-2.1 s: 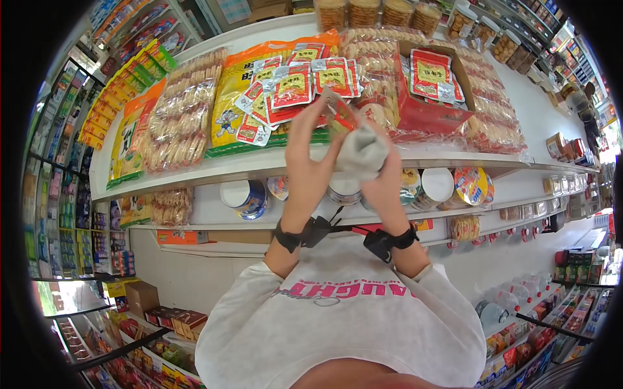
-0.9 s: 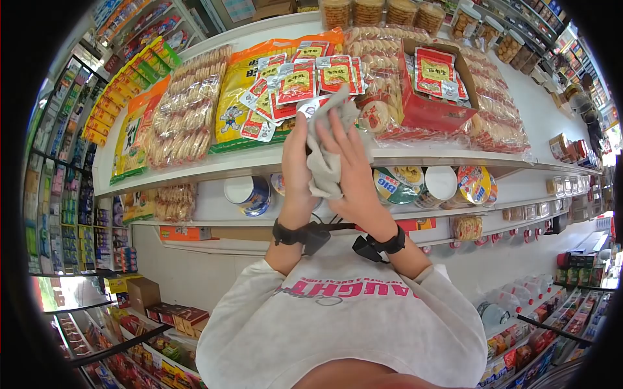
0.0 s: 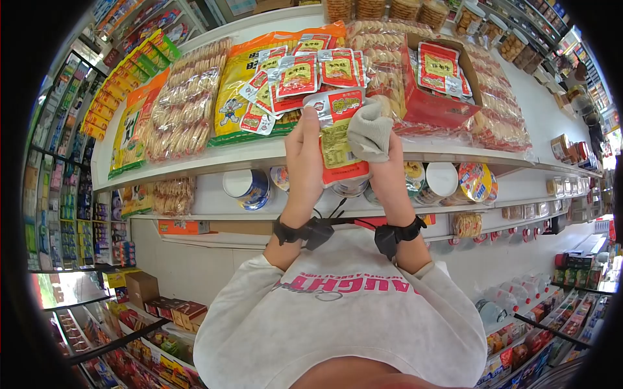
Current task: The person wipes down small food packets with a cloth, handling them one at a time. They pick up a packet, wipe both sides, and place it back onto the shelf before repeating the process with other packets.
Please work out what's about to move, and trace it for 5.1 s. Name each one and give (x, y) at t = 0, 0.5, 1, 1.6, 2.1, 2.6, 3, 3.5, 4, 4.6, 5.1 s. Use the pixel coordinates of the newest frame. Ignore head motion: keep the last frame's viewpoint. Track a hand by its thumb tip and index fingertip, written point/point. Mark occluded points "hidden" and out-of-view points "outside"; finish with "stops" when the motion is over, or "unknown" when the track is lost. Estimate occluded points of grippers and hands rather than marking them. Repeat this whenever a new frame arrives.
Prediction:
grey cloth: (370, 131) (343, 142) (348, 148) (323, 166) (338, 108) (356, 115) (375, 114) (371, 109) stops
red and gold snack packet: (338, 136) (316, 109) (323, 127) (307, 114) (302, 137) (296, 135) (295, 136) (294, 136) (291, 134) stops
red and gold snack packet: (337, 69) (337, 69) (337, 69) (337, 69) (337, 69) (348, 88) stops
left hand: (307, 110)/(334, 112) (335, 115)/(338, 101) (336, 125)/(332, 116) (283, 107)/(294, 104) (289, 113)/(286, 108) (278, 117)/(277, 109) (280, 115)/(280, 107) (282, 115)/(284, 106) (276, 114)/(278, 105) (274, 114)/(274, 104) (274, 114)/(273, 104)
right hand: (355, 143)/(362, 118) (347, 153)/(338, 118) (338, 158)/(342, 132) (337, 174)/(318, 140) (352, 121)/(348, 90) (345, 122)/(363, 90) (366, 112)/(375, 96) (363, 109)/(373, 92) stops

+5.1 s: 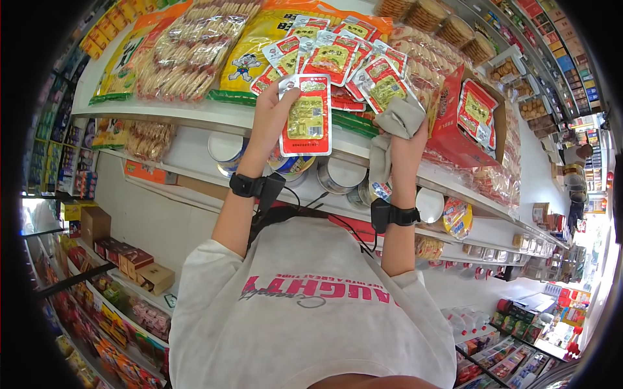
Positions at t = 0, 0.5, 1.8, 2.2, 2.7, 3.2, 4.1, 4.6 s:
grey cloth: (397, 123) (398, 121) (379, 133) (386, 135) (367, 167) (431, 190) (488, 146) (471, 141)
red and gold snack packet: (306, 116) (306, 116) (314, 107) (353, 136) (341, 184) (153, 66) (189, 67) (189, 67)
red and gold snack packet: (383, 86) (383, 86) (372, 69) stops
left hand: (298, 90)/(300, 77) (299, 90)/(300, 78) (307, 93)/(305, 76) (349, 141)/(349, 116) (330, 172)/(334, 143) (165, 54)/(152, 44) (292, 128)/(300, 110) (330, 145)/(342, 129)
right hand: (388, 118)/(407, 107) (387, 119)/(405, 108) (370, 137)/(410, 101) (364, 145)/(398, 115) (357, 180)/(377, 142) (425, 199)/(446, 168) (491, 165)/(500, 147) (474, 156)/(487, 132)

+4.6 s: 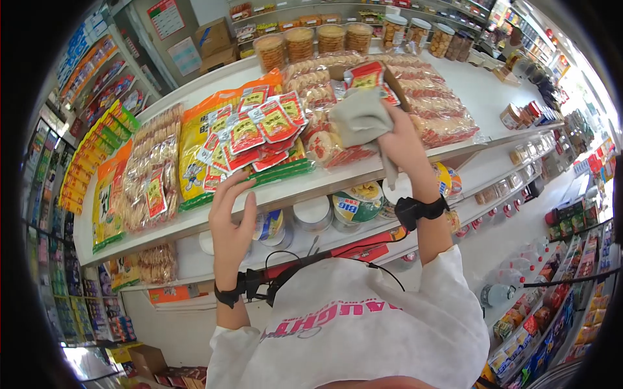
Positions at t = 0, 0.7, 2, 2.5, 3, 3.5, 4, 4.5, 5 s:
grey cloth: (362, 119) (335, 155) (296, 206) (270, 220) (272, 201) (300, 190) (290, 184) (304, 182) (291, 190)
red and gold snack packet: (365, 80) (271, 194) (270, 161) (294, 176) (246, 161) (283, 179) (270, 176) (274, 164) (259, 173)
left hand: (252, 197)/(252, 182) (271, 190)/(267, 182) (277, 188)/(262, 159) (236, 180)/(280, 157) (229, 176)/(260, 160) (252, 173)/(239, 151) (255, 177)/(271, 176) (271, 173)/(272, 160) (251, 175)/(248, 166)
right hand: (371, 127)/(370, 101) (336, 161)/(350, 113) (287, 204)/(277, 165) (271, 226)/(251, 183) (267, 217)/(263, 162) (294, 202)/(283, 174) (284, 198)/(278, 157) (306, 190)/(298, 156) (299, 188)/(293, 149)

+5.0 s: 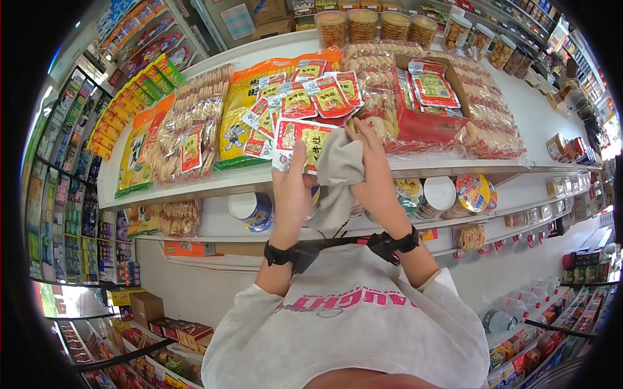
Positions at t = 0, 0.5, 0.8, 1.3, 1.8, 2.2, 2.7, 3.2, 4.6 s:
grey cloth: (339, 170) (362, 200) (361, 169) (350, 192) (364, 152) (344, 162) (307, 166) (243, 160) (433, 127)
red and gold snack packet: (307, 146) (328, 162) (312, 132) (329, 140) (316, 156) (323, 152) (272, 157) (182, 146) (189, 143)
left hand: (300, 147)/(297, 137) (308, 142)/(318, 135) (308, 145)/(310, 133) (326, 158)/(330, 149) (312, 167)/(312, 157) (318, 175)/(312, 155) (274, 165)/(258, 146) (188, 148)/(173, 143) (194, 147)/(185, 145)
right hand: (347, 170)/(349, 129) (356, 193)/(354, 160) (359, 164)/(365, 134) (351, 199)/(356, 163) (355, 162)/(363, 142) (340, 174)/(343, 144) (302, 177)/(299, 144) (246, 164)/(237, 136) (433, 109)/(444, 112)

